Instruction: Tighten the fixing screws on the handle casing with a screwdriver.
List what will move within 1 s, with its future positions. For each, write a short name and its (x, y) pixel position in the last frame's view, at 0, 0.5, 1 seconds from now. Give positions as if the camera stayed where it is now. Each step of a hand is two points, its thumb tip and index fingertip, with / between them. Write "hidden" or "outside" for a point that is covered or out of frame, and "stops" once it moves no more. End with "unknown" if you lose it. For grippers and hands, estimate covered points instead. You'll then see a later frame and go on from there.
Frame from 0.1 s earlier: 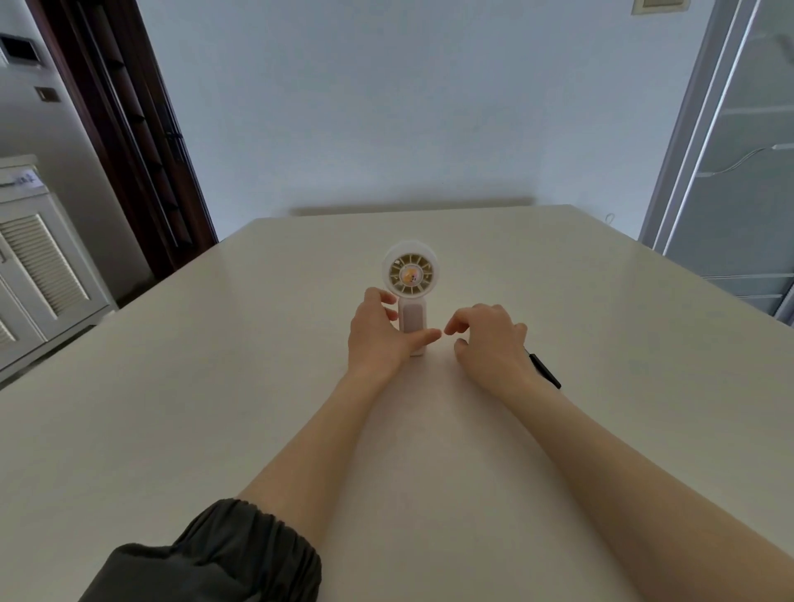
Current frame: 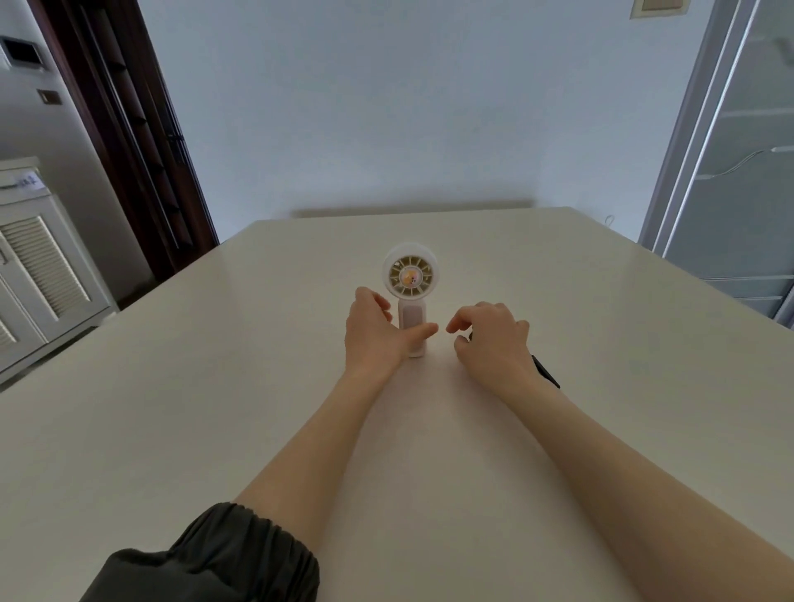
left hand: (438, 324)/(389, 307) (490, 349)/(485, 342) (504, 368)/(489, 330)
right hand: (465, 333)/(449, 325) (522, 329)/(504, 313) (525, 340)/(519, 333)

